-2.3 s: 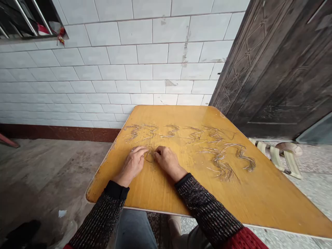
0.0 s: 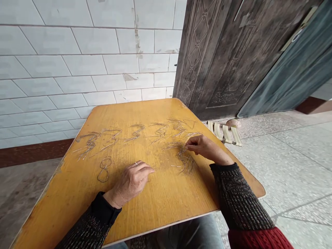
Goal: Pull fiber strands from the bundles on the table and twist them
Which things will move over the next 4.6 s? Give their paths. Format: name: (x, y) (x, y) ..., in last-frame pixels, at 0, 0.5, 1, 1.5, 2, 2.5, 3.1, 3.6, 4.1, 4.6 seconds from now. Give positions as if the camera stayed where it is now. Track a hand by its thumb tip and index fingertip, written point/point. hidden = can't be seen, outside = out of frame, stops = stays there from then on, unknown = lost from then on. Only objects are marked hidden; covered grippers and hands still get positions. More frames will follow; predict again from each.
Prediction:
thin tan fiber strand: hidden hidden hidden (182, 153) (183, 149) (152, 157) (138, 169) (138, 169) (137, 167) (140, 158)
left hand: (145, 173)/(154, 173) (146, 177)/(154, 177) (146, 175)/(154, 175) (145, 174)/(154, 175) (146, 174)/(154, 175) (140, 160)/(149, 159) (134, 157)/(135, 158) (134, 158)/(134, 158) (132, 158)/(135, 154) (132, 158)/(135, 154)
right hand: (187, 147)/(187, 150) (184, 154)/(188, 157) (188, 152)/(189, 154) (188, 155)/(186, 158) (187, 150)/(186, 153) (156, 155)/(155, 160) (143, 171)/(134, 169) (141, 168)/(144, 168) (140, 167)/(144, 168) (141, 158)/(147, 163)

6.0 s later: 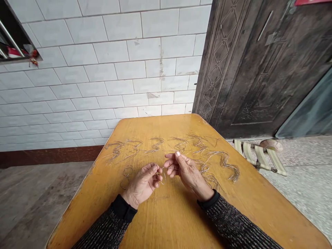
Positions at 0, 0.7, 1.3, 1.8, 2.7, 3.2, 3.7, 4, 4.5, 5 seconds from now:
thin tan fiber strand: (163, 172) (167, 173) (167, 172) (166, 173) (167, 182) (164, 177) (167, 174) (167, 174) (163, 170) (162, 177)
left hand: (157, 168)/(157, 170) (158, 168)/(157, 170) (159, 169)/(159, 171) (159, 169)/(157, 169) (165, 178)/(165, 180) (163, 175)/(163, 180) (166, 178)/(163, 182) (164, 177)/(164, 181) (155, 166)/(156, 169) (161, 179)/(162, 183)
right hand: (176, 152)/(166, 158) (182, 148)/(167, 158) (183, 148)/(166, 156) (182, 148)/(167, 158) (174, 153)/(165, 166) (172, 158)/(165, 160) (174, 165)/(170, 167) (174, 162)/(172, 166) (167, 168)/(167, 161) (166, 172)/(162, 173)

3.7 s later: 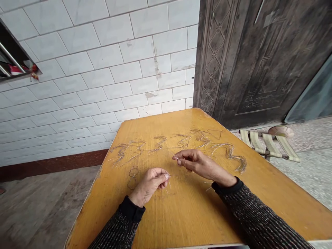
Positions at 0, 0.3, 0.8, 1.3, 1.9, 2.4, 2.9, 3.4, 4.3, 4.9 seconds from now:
thin tan fiber strand: (171, 172) (171, 172) (167, 168) (166, 175) (167, 175) (168, 174) (166, 171) (168, 169) (172, 165) (173, 167)
left hand: (170, 175)/(168, 180) (169, 174)/(169, 179) (158, 165)/(160, 167) (165, 178)/(167, 181) (165, 172)/(162, 171) (164, 171)/(164, 172) (165, 172)/(164, 174) (160, 168)/(166, 169) (169, 175)/(171, 168) (168, 177)/(177, 174)
right hand: (177, 162)/(174, 164) (176, 159)/(175, 164) (171, 165)/(171, 159) (169, 170)/(165, 171) (169, 165)/(171, 164) (170, 163)/(170, 161) (170, 164)/(168, 151) (178, 165)/(174, 167) (178, 160)/(177, 164) (175, 160)/(179, 167)

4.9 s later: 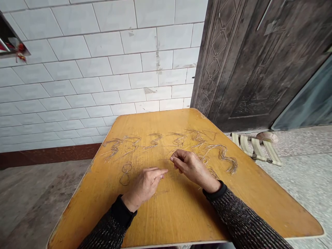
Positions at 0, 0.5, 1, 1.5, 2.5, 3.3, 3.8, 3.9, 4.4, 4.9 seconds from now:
thin tan fiber strand: (169, 165) (167, 159) (163, 166) (161, 171) (158, 158) (159, 161) (160, 163) (161, 162) (160, 163) (159, 164)
left hand: (163, 175)/(172, 172) (160, 166)/(162, 161) (155, 162)/(157, 162) (156, 162)/(155, 166) (153, 161)/(154, 159) (151, 161)/(156, 158) (160, 167)/(161, 164) (159, 166)/(161, 164) (160, 167)/(162, 167) (160, 174)/(162, 172)
right hand: (171, 158)/(174, 165) (171, 153)/(173, 161) (170, 168)/(169, 172) (173, 167)/(165, 175) (162, 162)/(161, 164) (173, 158)/(170, 164) (169, 161)/(166, 148) (168, 161)/(164, 154) (169, 164)/(162, 158) (168, 166)/(159, 159)

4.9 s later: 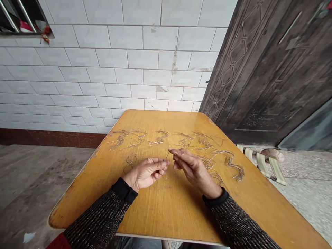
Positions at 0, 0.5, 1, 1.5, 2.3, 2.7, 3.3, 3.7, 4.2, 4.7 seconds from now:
thin tan fiber strand: (168, 157) (171, 167) (171, 163) (171, 165) (172, 169) (173, 167) (166, 165) (166, 164) (166, 158) (167, 156)
left hand: (168, 166)/(169, 165) (171, 173)/(173, 173) (176, 167)/(175, 167) (169, 161)/(172, 162) (171, 168)/(171, 168) (174, 167)/(172, 168) (167, 157)/(166, 159) (165, 156)/(164, 162) (163, 155)/(161, 153) (161, 156)/(164, 154)
right hand: (177, 160)/(168, 151) (175, 163)/(165, 156) (175, 155)/(178, 154) (174, 154)/(179, 156) (175, 154)/(174, 156) (174, 155)/(170, 152) (167, 162)/(168, 169) (168, 168)/(169, 172) (169, 164)/(172, 170) (170, 159)/(170, 165)

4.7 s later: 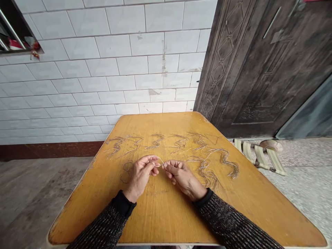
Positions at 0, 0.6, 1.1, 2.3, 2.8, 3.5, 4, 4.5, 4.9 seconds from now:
thin tan fiber strand: (161, 162) (163, 163) (162, 161) (159, 165) (162, 167) (167, 175) (166, 173) (168, 171) (168, 170)
left hand: (155, 163)/(158, 160) (158, 168)/(164, 160) (160, 160)/(161, 160) (159, 161)/(158, 160) (162, 163)/(163, 160) (170, 173)/(167, 165) (168, 176)/(167, 174) (167, 173)/(164, 173) (170, 175)/(165, 173)
right hand: (164, 165)/(164, 170) (163, 164)/(166, 171) (165, 159)/(164, 168) (161, 166)/(161, 171) (166, 170)/(165, 172) (168, 158)/(170, 165) (169, 169)/(167, 171) (168, 163)/(172, 168) (168, 162)/(172, 166)

